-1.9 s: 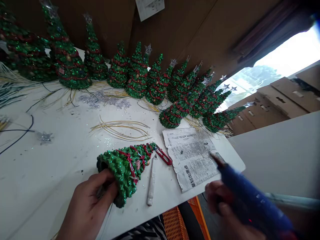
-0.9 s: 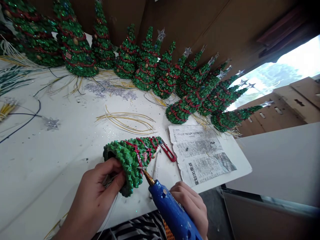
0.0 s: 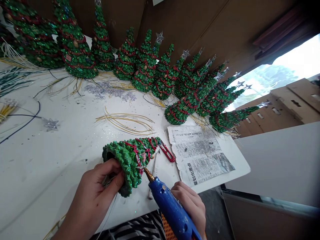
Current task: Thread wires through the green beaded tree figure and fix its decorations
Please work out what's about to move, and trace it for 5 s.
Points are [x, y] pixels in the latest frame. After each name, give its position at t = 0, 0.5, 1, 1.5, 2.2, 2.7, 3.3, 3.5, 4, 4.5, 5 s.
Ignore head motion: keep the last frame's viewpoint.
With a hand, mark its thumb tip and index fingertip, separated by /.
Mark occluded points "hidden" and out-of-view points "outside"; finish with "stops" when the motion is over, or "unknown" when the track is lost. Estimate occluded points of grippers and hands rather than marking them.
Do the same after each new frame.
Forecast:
blue hot glue gun: [170, 207] [208, 156] [206, 153] [208, 155] stops
left hand: [125, 170]/[128, 177] [124, 170]/[128, 176] [123, 170]/[127, 180] [124, 170]/[131, 175] [123, 170]/[129, 180] [125, 170]/[134, 175] [132, 166]/[136, 168] [133, 168]/[136, 168] [129, 169]/[135, 171] [124, 168]/[129, 175] [123, 165]/[122, 181]
right hand: [171, 196]/[166, 205] [199, 158]/[205, 161] [212, 156]/[213, 152] [146, 182]/[146, 165] [143, 183]/[145, 169] [142, 183]/[143, 169] [142, 182]/[140, 168] [142, 182]/[139, 168] [141, 183]/[138, 169] [142, 186]/[140, 170] [138, 167]/[125, 138]

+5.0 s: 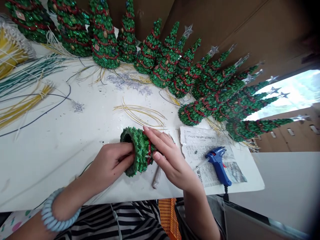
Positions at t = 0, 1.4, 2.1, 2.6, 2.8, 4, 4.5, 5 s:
white-handled craft knife: [158, 175] [158, 175] [158, 175] [158, 175] [160, 174] [192, 160] [192, 154] [192, 155]
left hand: [135, 151]/[132, 165] [134, 148]/[135, 165] [131, 147]/[130, 161] [125, 151]/[130, 162] [125, 149]/[132, 160] [131, 150]/[130, 163] stops
right hand: [150, 155]/[141, 127] [147, 156]/[138, 129] [177, 147]/[160, 126] [163, 162]/[156, 160] [166, 162]/[155, 159] [168, 156]/[163, 158] [172, 147]/[158, 157] unknown

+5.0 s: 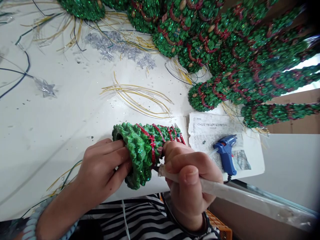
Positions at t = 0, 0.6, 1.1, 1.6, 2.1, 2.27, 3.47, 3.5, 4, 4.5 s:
green Christmas tree figure with red garland: [145, 151] [145, 151] [146, 150] [148, 150] [148, 149] [147, 149] [150, 149] [150, 149] [150, 150] [153, 150]
white-handled craft knife: [231, 191] [231, 194] [231, 193] [231, 192] [231, 191] [228, 195] [227, 186] [227, 186] [228, 187] [223, 188]
left hand: [127, 155]/[127, 169] [129, 156]/[127, 168] [129, 153]/[126, 168] [129, 154]/[128, 170] [127, 152]/[129, 169] [127, 152]/[127, 171] [128, 158]/[125, 178] stops

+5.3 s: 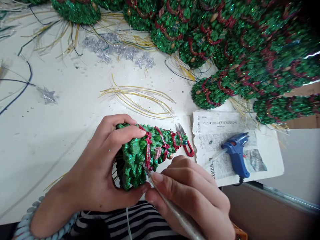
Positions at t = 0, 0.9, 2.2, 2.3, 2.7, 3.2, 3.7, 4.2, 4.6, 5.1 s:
white-handled craft knife: [175, 209] [177, 219] [179, 223] [181, 226] [177, 220] [178, 220] [178, 220] [177, 217] [183, 218] [184, 224]
right hand: [157, 188]/[154, 181] [138, 194]/[149, 184] [142, 191]/[149, 186] [146, 190]/[151, 186] [144, 194]/[150, 187] unknown

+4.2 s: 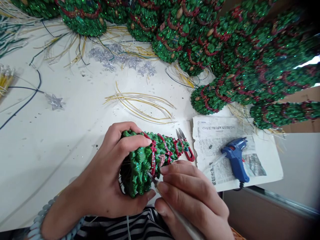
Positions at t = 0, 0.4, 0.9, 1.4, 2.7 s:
white-handled craft knife: [182, 219] [188, 221] [189, 226] [191, 232] hidden
left hand: [148, 187]/[150, 145] [148, 183]/[152, 143] [150, 182]/[153, 143] [148, 182]/[153, 142] [145, 181]/[151, 144]
right hand: [164, 197]/[156, 190] [172, 199]/[163, 192] unknown

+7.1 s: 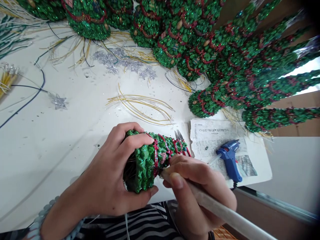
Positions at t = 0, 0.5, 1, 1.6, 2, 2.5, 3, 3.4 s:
white-handled craft knife: hidden hidden [208, 211] [200, 208] [199, 206] [199, 209] [206, 217] [196, 214]

